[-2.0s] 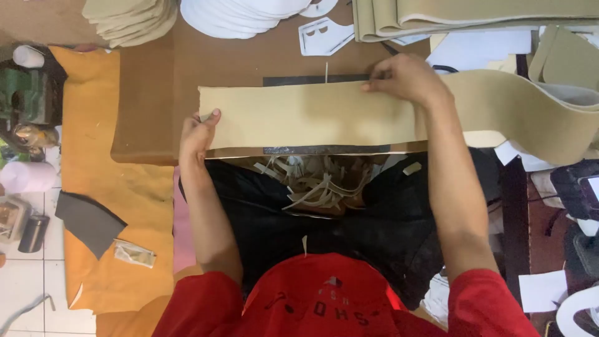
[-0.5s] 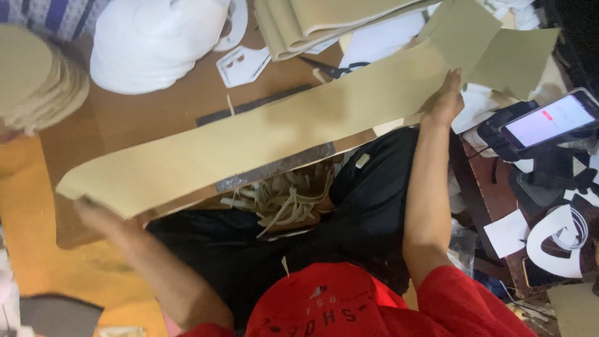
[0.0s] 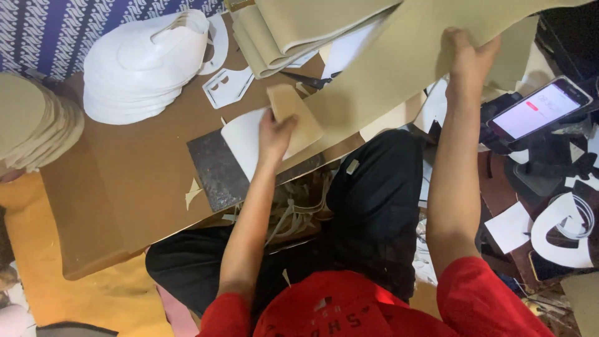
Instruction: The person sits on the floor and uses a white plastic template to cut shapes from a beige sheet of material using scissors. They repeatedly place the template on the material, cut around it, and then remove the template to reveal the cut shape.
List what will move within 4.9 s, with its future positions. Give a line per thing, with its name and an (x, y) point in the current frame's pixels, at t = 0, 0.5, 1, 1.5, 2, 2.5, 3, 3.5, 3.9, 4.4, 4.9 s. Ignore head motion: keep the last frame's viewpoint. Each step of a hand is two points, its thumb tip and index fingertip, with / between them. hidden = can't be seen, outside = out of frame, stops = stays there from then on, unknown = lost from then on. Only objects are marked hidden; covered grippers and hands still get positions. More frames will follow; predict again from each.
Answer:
long beige material strip: (393, 70) (370, 87) (332, 117) (341, 113) (372, 77) (346, 99) stops
white plastic template: (232, 86) (232, 86) (232, 86) (232, 86) (232, 86) (232, 86) (232, 86) (232, 76) (216, 70) (216, 94) (266, 133)
left hand: (293, 121)/(286, 108) (259, 150)/(238, 144) (281, 138)/(259, 132) (241, 148)/(240, 143) (218, 158)/(210, 153) (222, 163)/(197, 156) (214, 92)/(207, 104) (217, 91)/(201, 96) (185, 76)/(183, 72) (158, 148)/(160, 143) (220, 160)/(205, 164)
right hand: (457, 34)/(484, 21) (472, 26)/(484, 15) (373, 115)/(359, 102) (397, 94)/(407, 86) outside (420, 41)/(434, 10) (284, 115)/(280, 102) (284, 116)/(279, 101) (260, 95)/(260, 62) (297, 88)/(258, 102) (306, 117)/(316, 110)

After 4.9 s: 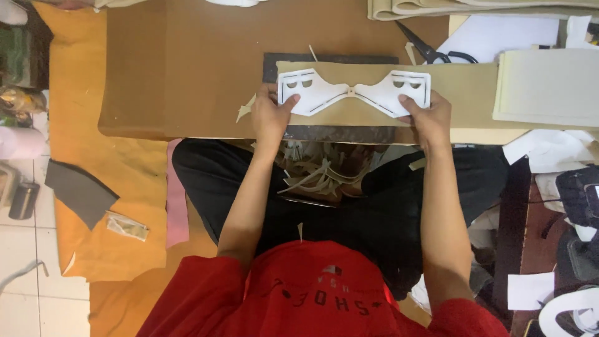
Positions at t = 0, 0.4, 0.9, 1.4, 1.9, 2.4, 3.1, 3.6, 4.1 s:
white plastic template: (352, 92) (351, 93) (347, 91) (346, 93) (343, 97) (330, 91) (330, 87) (325, 90) (326, 89)
black scissors: (432, 55) (432, 55) (432, 55) (427, 58) (434, 32) (441, 73) (428, 87) (434, 123) (401, 183)
left hand: (296, 96)/(278, 92) (292, 99)/(274, 91) (289, 102)/(276, 100) (288, 103)/(277, 99) (283, 105)/(285, 99) (271, 97)/(264, 88) (260, 89)/(256, 86) (254, 93)/(250, 89) (368, 130)/(376, 125)
right hand: (401, 95)/(412, 94) (404, 100)/(422, 92) (408, 99)/(421, 86) (446, 60)/(446, 53) (433, 44)/(435, 26) (430, 73)/(431, 34) (425, 113)/(444, 98) (417, 140)/(424, 134) (401, 183)/(387, 200)

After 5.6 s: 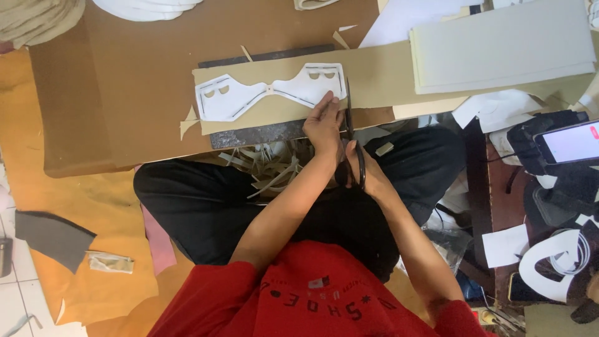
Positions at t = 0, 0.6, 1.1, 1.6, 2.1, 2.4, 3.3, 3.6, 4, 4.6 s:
white plastic template: (270, 88) (270, 88) (270, 88) (270, 88) (270, 88) (274, 91) (181, 104) (157, 112) (155, 104) (141, 89)
black scissors: (351, 136) (351, 129) (351, 119) (353, 110) (365, 72) (361, 66) (213, 27) (116, 29) (171, 42) (246, 58)
beige rectangular piece: hidden hidden hidden hidden (276, 108) (280, 106) (193, 113) (167, 113) (166, 104) (172, 105)
left hand: (336, 99)/(331, 94) (335, 100)/(330, 94) (335, 101)/(330, 95) (335, 100)/(330, 93) (330, 118)/(330, 104) (224, 105)/(198, 101) (158, 155)/(158, 163) (171, 169)/(177, 176) (185, 122)/(157, 115) (147, 90)/(133, 89)
right hand: (343, 137)/(340, 152) (350, 124)/(342, 152) (345, 122)/(341, 157) (341, 112)/(344, 137) (337, 97)/(363, 91) (345, 92)/(367, 89) (234, 46)/(236, 27) (170, 41)/(151, 16) (214, 63)/(212, 35) (255, 76)/(265, 55)

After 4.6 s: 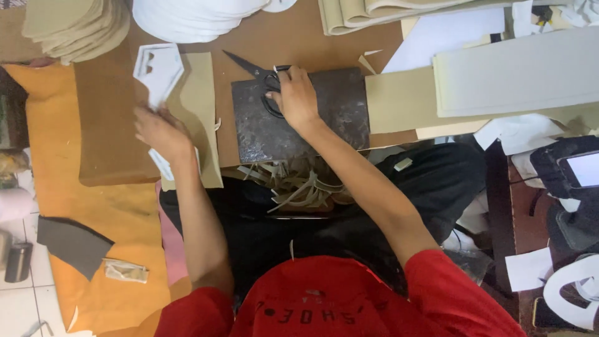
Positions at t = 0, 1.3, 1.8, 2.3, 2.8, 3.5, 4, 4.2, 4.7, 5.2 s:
long beige material strip: (482, 86) (489, 84) (484, 88) (490, 83) (373, 94) (360, 99) (360, 98) (360, 101) (362, 104) (370, 98)
white plastic template: (157, 103) (276, 53) stops
black scissors: (265, 79) (283, 79) stops
left hand: (164, 105)/(150, 104) (391, 93)/(373, 85) (378, 81)/(376, 75) (414, 97)/(405, 95) (287, 112)/(280, 109) (254, 124)/(238, 120) (273, 121)/(257, 110) (340, 101)/(328, 106) (360, 104)/(345, 97) (352, 88)/(359, 96)
right hand: (269, 94)/(280, 75) (428, 97)/(447, 86) (391, 128)/(398, 124) (433, 122)/(407, 136) (398, 117)/(401, 115) (330, 122)/(355, 99) (330, 118)/(343, 110) (344, 136)/(343, 133) (334, 151)/(335, 141) (401, 116)/(413, 100)

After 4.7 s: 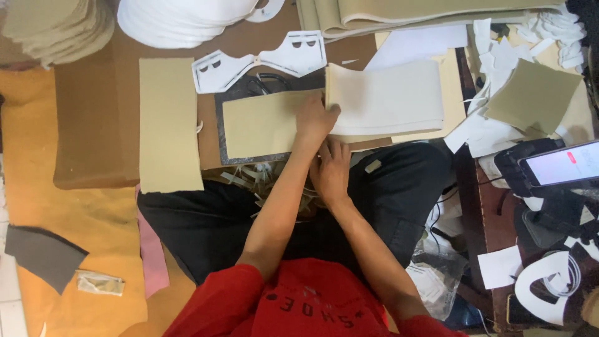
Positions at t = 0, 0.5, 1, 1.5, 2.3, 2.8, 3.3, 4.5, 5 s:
long beige material strip: (342, 108) (350, 103) (368, 109) (396, 105) (376, 105) (385, 104) stops
white plastic template: (256, 59) (256, 59) (256, 59) (256, 59) (256, 59) (257, 55) (268, 88) (293, 119) (292, 117)
black scissors: (266, 83) (266, 83) (266, 83) (266, 83) (266, 83) (266, 83) (266, 83) (266, 83) (252, 72)
left hand: (340, 107)/(326, 101) (330, 90)/(338, 99) (341, 116)/(345, 105) (320, 119)/(320, 109) (234, 125)/(228, 121) (235, 128)/(226, 118) (194, 119)/(212, 118) (240, 136)/(224, 129) (237, 133)/(226, 127)
right hand: (313, 150)/(314, 140) (378, 118)/(389, 103) (446, 95)/(463, 90) (443, 95)/(455, 80) (262, 97)/(266, 89) (271, 77)/(264, 41) (286, 103)/(264, 75) (264, 86)/(269, 75) (265, 87)/(264, 81)

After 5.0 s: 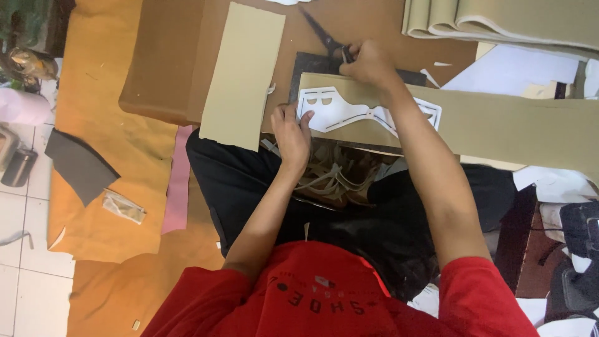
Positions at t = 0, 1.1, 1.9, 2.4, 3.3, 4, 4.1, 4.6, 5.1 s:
black scissors: (337, 51) (445, 111) (458, 125) (420, 201) (421, 178) (422, 179) (422, 178) (425, 177) (426, 165)
left hand: (309, 113)/(300, 103) (313, 115)/(298, 106) (350, 120)/(360, 106) (405, 154)/(429, 107) (409, 142)/(426, 108) (408, 141)/(424, 106) (409, 135)/(424, 104) stops
right hand: (346, 70)/(346, 63) (410, 127)/(450, 125) (428, 140)/(458, 142) (423, 201)/(404, 214) (428, 175)/(403, 193) (422, 177)/(403, 199) (424, 177)/(403, 197) (430, 180)/(403, 190) (428, 166)/(406, 187)

